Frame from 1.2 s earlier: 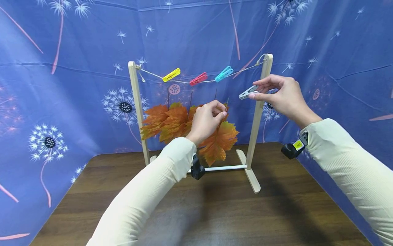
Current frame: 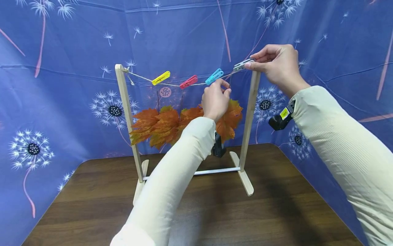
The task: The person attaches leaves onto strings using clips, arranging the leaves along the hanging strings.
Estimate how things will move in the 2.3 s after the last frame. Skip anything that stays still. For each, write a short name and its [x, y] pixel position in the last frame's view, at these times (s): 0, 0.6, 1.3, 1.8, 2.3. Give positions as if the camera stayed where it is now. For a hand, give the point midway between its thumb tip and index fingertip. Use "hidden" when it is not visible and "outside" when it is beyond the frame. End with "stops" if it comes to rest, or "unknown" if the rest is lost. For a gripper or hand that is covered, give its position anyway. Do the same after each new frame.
light gray clothespin: [243, 66] [239, 68] [237, 72] stops

